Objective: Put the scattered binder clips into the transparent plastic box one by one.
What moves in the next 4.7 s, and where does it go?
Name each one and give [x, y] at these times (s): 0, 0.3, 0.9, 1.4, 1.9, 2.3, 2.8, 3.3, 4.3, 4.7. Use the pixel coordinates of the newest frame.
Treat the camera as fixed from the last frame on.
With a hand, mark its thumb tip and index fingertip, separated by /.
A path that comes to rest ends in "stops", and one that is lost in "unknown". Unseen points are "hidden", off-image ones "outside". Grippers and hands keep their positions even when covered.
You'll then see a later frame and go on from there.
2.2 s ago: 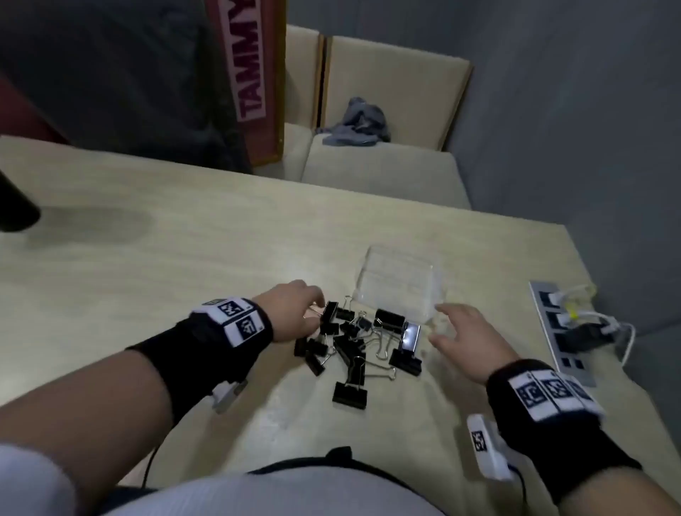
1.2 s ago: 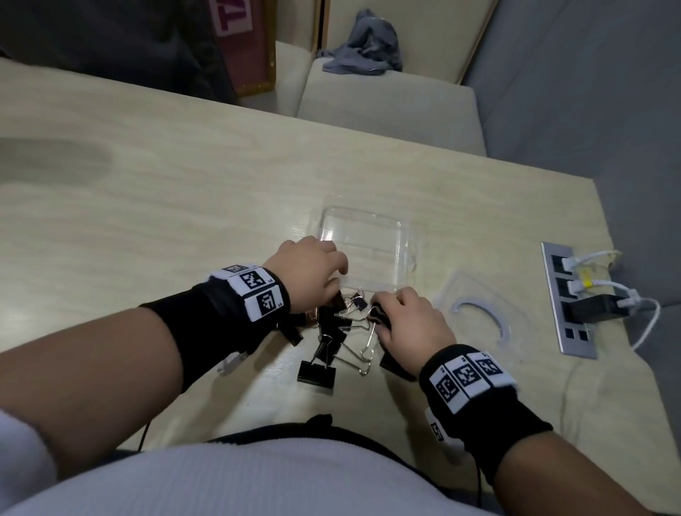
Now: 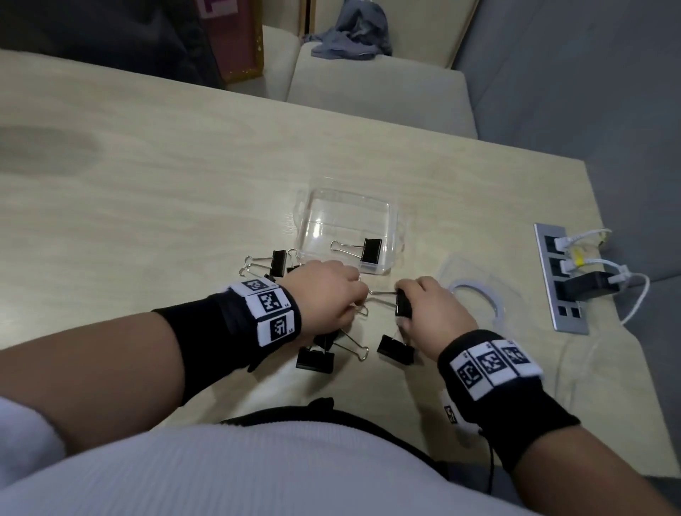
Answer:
large black binder clip: [402, 303] [403, 291] [321, 237] [348, 238] [326, 236] [310, 234] [310, 234] hidden hidden hidden
large black binder clip: [396, 350] [396, 350] [390, 350] [407, 305] [373, 247] [356, 238] stops
large black binder clip: [315, 361] [315, 361] [315, 361] [315, 361] [315, 361] [315, 361] [303, 377] [331, 266] [325, 234] [318, 235]
large black binder clip: [328, 302] [328, 302] [328, 302] [328, 302] [328, 302] [330, 313] [354, 301] [400, 252] [365, 238] [365, 238]
left hand: [355, 308]/[358, 297] [360, 282]/[363, 254] [328, 215]/[331, 215] [340, 238]/[348, 233] [328, 239]/[319, 240] [296, 310]/[295, 294] [287, 380]/[303, 360] [327, 275]/[347, 251] [303, 263]/[318, 256] [298, 266]/[311, 246]
right hand: [400, 319]/[398, 287] [392, 303]/[402, 276] [388, 370]/[400, 337] [407, 320]/[408, 303] [393, 254]/[364, 237] [335, 327]/[322, 303] [353, 318]/[352, 303] [393, 249]/[378, 230] [353, 278]/[348, 271] [333, 336]/[331, 315]

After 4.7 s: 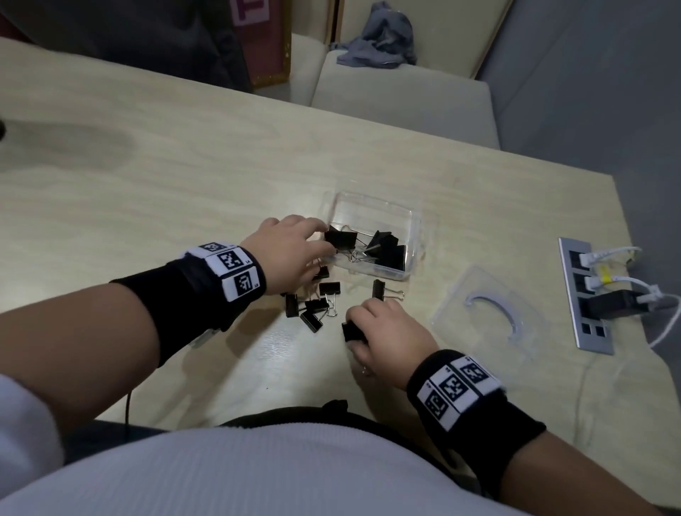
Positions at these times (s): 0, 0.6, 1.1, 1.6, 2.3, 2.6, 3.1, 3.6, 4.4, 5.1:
large black binder clip: [340, 238] hidden hidden hidden [346, 217] [346, 231] [337, 239] hidden hidden [337, 244]
large black binder clip: [353, 332] [388, 258] [397, 232] [397, 245] [386, 245] [382, 246] [387, 250] [382, 253] [385, 247] [385, 247]
left hand: [320, 268]/[333, 249] [348, 270]/[350, 239] [347, 236]/[354, 209] [356, 272]/[370, 243] [338, 216]/[350, 198] [337, 239]/[350, 213] [329, 219]/[327, 218] [348, 247]/[360, 239] [336, 256]/[358, 240] [283, 280]/[294, 260]
right hand: [350, 339]/[349, 318] [384, 267]/[387, 250] [386, 232]/[399, 227] [393, 246]/[402, 238] [370, 225]/[361, 196] [381, 252]/[376, 237] [390, 257]/[385, 246] [380, 260]/[382, 239] [377, 269]/[371, 244] [379, 340]/[395, 312]

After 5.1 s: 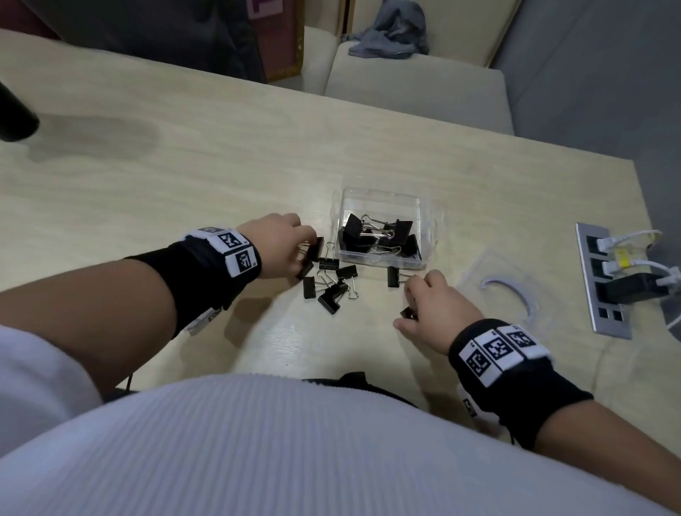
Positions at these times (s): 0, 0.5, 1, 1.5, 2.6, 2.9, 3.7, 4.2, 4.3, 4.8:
small black binder clip: [316, 248] [315, 246] [306, 218] [360, 195] [370, 193] stops
small black binder clip: [336, 290] [336, 290] [336, 290] [336, 290] hidden hidden [351, 173] [352, 192] stops
small black binder clip: [347, 272] [347, 272] [347, 272] [347, 272] [347, 272] [347, 272] [347, 272] [347, 272] [364, 265] [381, 251]
small black binder clip: [393, 277] [393, 277] [393, 277] [393, 277] [390, 270] [392, 202] [407, 196] stops
small black binder clip: [408, 314] [395, 301] [371, 281] [372, 281] [372, 281] [372, 281] [387, 245] [384, 233] [379, 213] [379, 213]
small black binder clip: hidden hidden [382, 285] [403, 186] [402, 206] hidden hidden hidden hidden hidden
left hand: [301, 263]/[310, 244] [301, 258]/[293, 248] [309, 201]/[301, 203] [351, 177]/[349, 166] [348, 309]/[351, 291] [349, 290]/[350, 276] [355, 176]/[358, 165] [334, 179]/[341, 162] [316, 199]/[323, 189] [310, 269]/[311, 257]
right hand: [394, 321]/[410, 295] [395, 306]/[392, 295] [388, 290]/[383, 284] [416, 180]/[417, 179] [394, 268]/[386, 265] [403, 207]/[404, 192] [380, 253]/[382, 240] [376, 238]/[374, 225] [361, 267]/[354, 260] [375, 298]/[358, 279]

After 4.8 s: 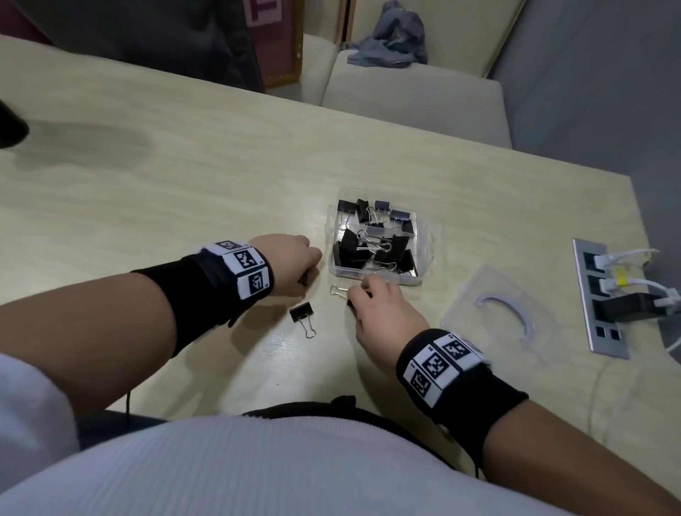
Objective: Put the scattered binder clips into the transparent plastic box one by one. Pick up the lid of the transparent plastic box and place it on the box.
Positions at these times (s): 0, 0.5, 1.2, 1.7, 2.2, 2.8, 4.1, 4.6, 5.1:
small black binder clip: [305, 278] [344, 194] [346, 209] [346, 209] hidden hidden hidden hidden hidden
small black binder clip: [301, 312] [301, 312] [306, 311] [330, 290] hidden hidden hidden hidden hidden
small black binder clip: [350, 295] [350, 295] [345, 297] [383, 284] hidden hidden hidden hidden hidden
small black binder clip: [377, 270] [394, 256] hidden hidden hidden hidden hidden hidden hidden
transparent plastic lid with handle: [500, 316] [500, 316] [500, 316] [500, 316] [500, 316] [500, 316] [477, 324] [460, 335] [442, 361]
left hand: [303, 285]/[304, 272] [361, 199]/[345, 187] [303, 327]/[312, 300] [332, 316]/[334, 294] [363, 225]/[365, 196] [357, 278]/[368, 231] [367, 273]/[370, 216] [379, 306]/[381, 286] [381, 347]/[367, 329]
right hand: [369, 315]/[352, 295] [380, 262]/[375, 259] [358, 317]/[344, 297] [368, 292]/[373, 286] [405, 234]/[401, 222] [388, 282]/[385, 250] [442, 319]/[448, 304] [430, 330]/[494, 289] [444, 323]/[471, 311]

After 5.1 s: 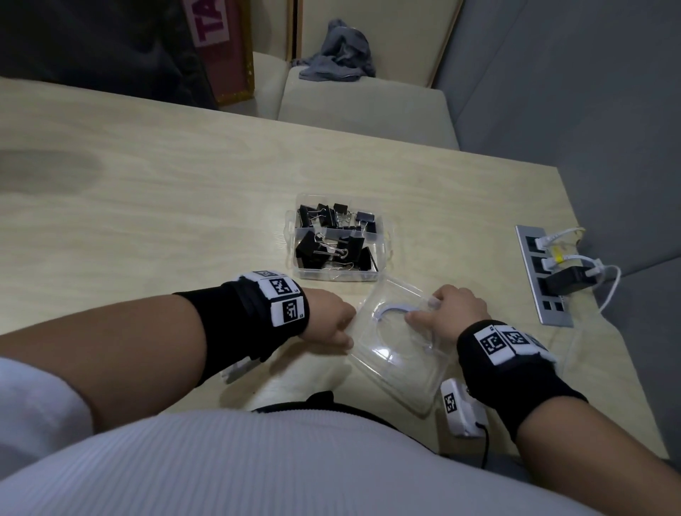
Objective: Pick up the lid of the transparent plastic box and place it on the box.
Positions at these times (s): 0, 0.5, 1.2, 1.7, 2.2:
transparent plastic lid with handle: [402, 340] [398, 271] [331, 223] stops
left hand: [353, 342]/[338, 327] [356, 265]/[343, 276] [291, 227]/[285, 216] [296, 215]/[279, 211] [296, 223]/[281, 234]
right hand: [409, 313]/[433, 300] [417, 246]/[441, 216] [380, 225]/[379, 212] [383, 228]/[382, 219] [383, 230]/[385, 228]

